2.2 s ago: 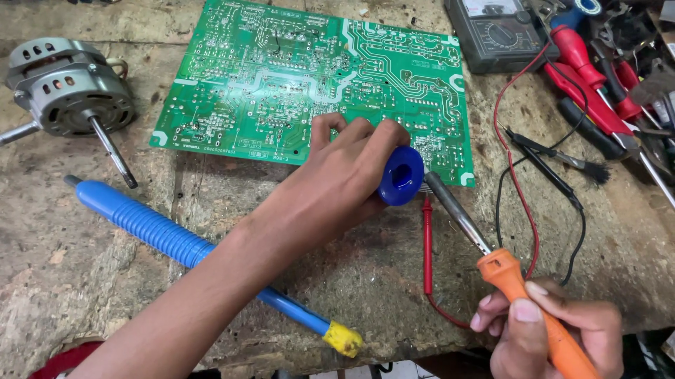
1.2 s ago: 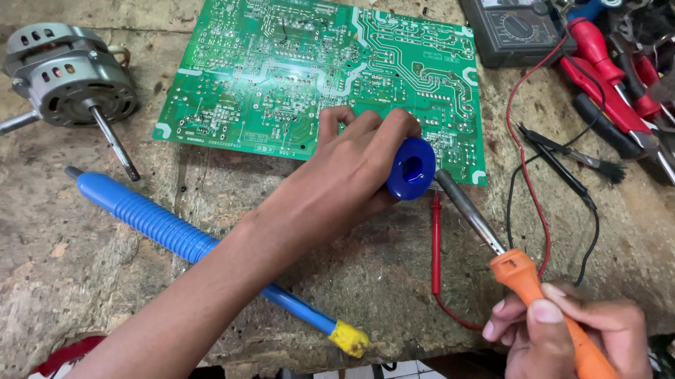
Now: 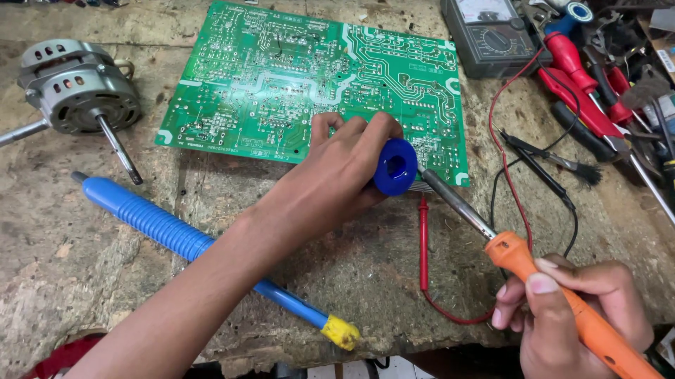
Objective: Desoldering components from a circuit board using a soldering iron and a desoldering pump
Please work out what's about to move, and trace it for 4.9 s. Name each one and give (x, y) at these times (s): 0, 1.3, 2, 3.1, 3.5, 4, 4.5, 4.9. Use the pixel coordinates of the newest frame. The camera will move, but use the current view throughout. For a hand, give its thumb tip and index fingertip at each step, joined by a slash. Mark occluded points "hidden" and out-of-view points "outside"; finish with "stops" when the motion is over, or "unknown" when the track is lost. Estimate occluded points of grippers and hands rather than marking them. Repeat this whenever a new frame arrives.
blue solder wire spool: (394, 167) (392, 165) (388, 164) (391, 166) (388, 164) (393, 156) (387, 138) (393, 142)
left hand: (389, 190)/(393, 145) (387, 190)/(392, 140) (381, 188)/(388, 136) (385, 183)/(389, 139) (384, 183)/(387, 138) (386, 179)/(389, 136) (392, 168)/(385, 126) (393, 168)/(389, 128)
right hand: (541, 275)/(550, 274) (542, 276)/(555, 281) (530, 286)/(515, 282) (522, 285)/(502, 305) (527, 279)/(511, 290) (546, 266)/(533, 283) (538, 266)/(522, 291) (537, 266)/(518, 290)

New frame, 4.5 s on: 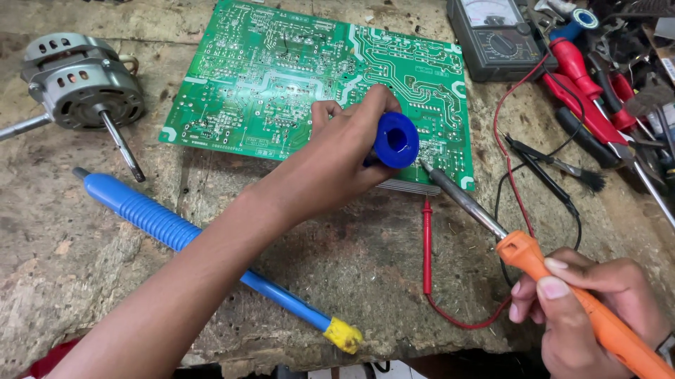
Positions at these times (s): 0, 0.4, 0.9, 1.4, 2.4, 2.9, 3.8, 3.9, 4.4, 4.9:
right hand: (544, 273)/(527, 297) (543, 273)/(523, 296) (548, 273)/(554, 302) (550, 278)/(570, 292) (548, 278)/(569, 286) (551, 275)/(566, 294) (540, 286)/(526, 299) (542, 285)/(525, 298) (544, 282)/(541, 286) (544, 276)/(528, 286)

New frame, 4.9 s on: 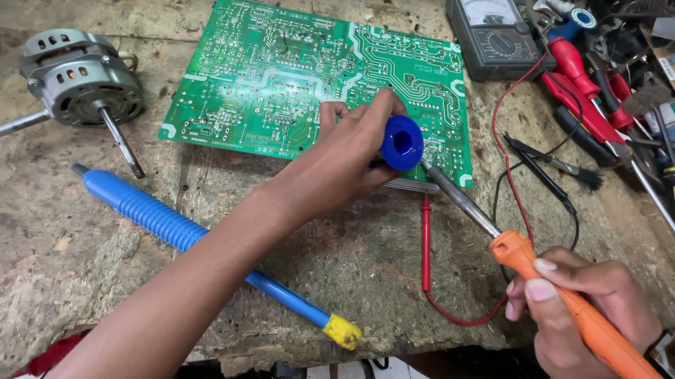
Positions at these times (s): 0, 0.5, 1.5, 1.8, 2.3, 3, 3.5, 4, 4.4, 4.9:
orange-handled soldering iron: (512, 251) (514, 251) (637, 241) (639, 243) (661, 245) (590, 331) (616, 230) (563, 244) (551, 246) (532, 255)
blue solder wire spool: (401, 144) (346, 108) (351, 235) stops
blue and yellow desoldering pump: (192, 237) (192, 237) (192, 237) (198, 256) (239, 333) outside hidden hidden hidden outside
left hand: (399, 174)/(398, 130) (358, 141)/(344, 89) (223, 256)/(227, 204) (160, 258)/(193, 233) (217, 330)/(233, 271) outside unknown
right hand: (541, 274)/(525, 283) (540, 280)/(549, 273) (671, 279)/outside (673, 276)/outside outside outside (645, 276)/(622, 253) (604, 275)/(590, 255) (587, 269)/(581, 268) (571, 279)/(564, 279)

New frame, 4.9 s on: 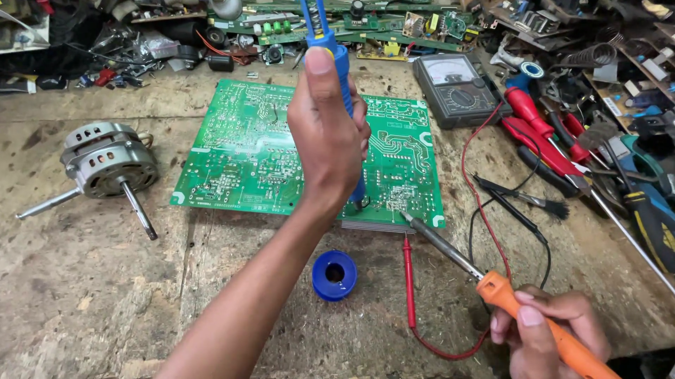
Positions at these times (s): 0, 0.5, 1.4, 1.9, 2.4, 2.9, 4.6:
orange-handled soldering iron: (496, 288) (481, 286) (482, 285) (481, 284) (480, 285) (505, 287) (559, 335)
blue and yellow desoldering pump: (331, 67) (328, 71) (340, 91) (343, 103) (348, 106) (344, 83) outside
left hand: (314, 61)/(352, 95) (322, 63)/(350, 96) (325, 90)/(365, 109) (332, 103)/(366, 121) (337, 107)/(371, 124) (348, 81)/(368, 101) outside
right hand: (528, 308)/(527, 309) (512, 309)/(508, 303) (507, 301)/(505, 304) (509, 305)/(508, 302) (508, 304)/(510, 310) (540, 311)/(535, 300) outside/(549, 349)

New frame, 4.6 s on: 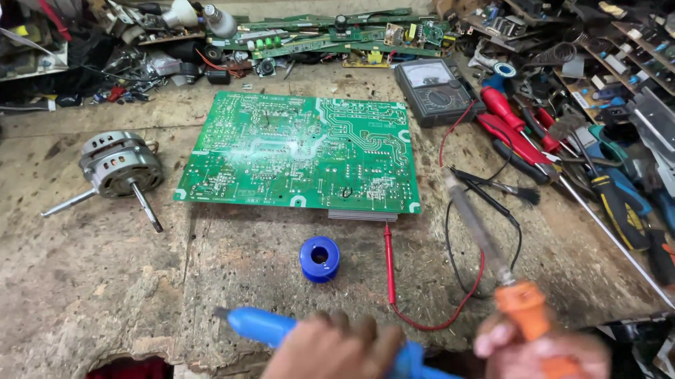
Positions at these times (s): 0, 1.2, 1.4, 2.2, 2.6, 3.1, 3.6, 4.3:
orange-handled soldering iron: (521, 303) (441, 269) (436, 271) (419, 277) (428, 272) (430, 269) (425, 272) (423, 271)
blue and yellow desoldering pump: (364, 353) (285, 91) (281, 91) (275, 97) (275, 101) (278, 99) (279, 97) (295, 102)
left hand: (383, 346)/(374, 347) (269, 88)/(309, 108) (268, 89)/(307, 107) (273, 93)/(303, 114) (274, 96)/(303, 119) (277, 98)/(307, 117) (276, 96)/(308, 113) (291, 102)/(321, 116)
right hand: (549, 366)/(515, 317) (460, 289)/(459, 286) (455, 292)/(455, 289) (434, 305)/(435, 294) (444, 294)/(442, 290) (444, 298)/(444, 289) (435, 303)/(436, 292) (432, 304)/(434, 294)

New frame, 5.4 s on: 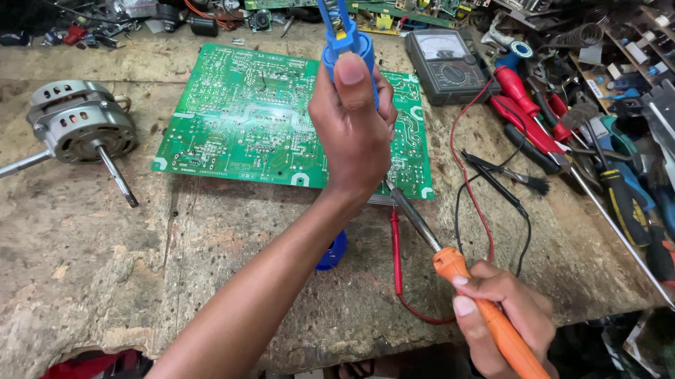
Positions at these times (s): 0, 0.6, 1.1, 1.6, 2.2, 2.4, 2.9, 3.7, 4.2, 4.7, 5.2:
orange-handled soldering iron: (450, 264) (588, 259) (592, 276) (506, 311) (487, 256) (463, 267) (455, 270) (444, 267) (462, 255) stops
blue and yellow desoldering pump: (349, 61) (402, 87) (369, 338) (360, 239) outside (319, 25) (339, 40) (328, 39) (311, 27) (330, 15) (342, 26)
left hand: (347, 62)/(373, 86) (436, 141)/(392, 125) (367, 322)/(370, 317) unknown
right hand: (461, 302)/(457, 294) (609, 302)/(602, 280) (658, 361)/(615, 327) (540, 367)/(512, 350) (513, 289)/(517, 278) (492, 296)/(491, 290) (480, 301)/(481, 292) (465, 297)/(467, 296) (488, 278)/(491, 289) (491, 275)/(500, 294) (490, 275)/(490, 286)

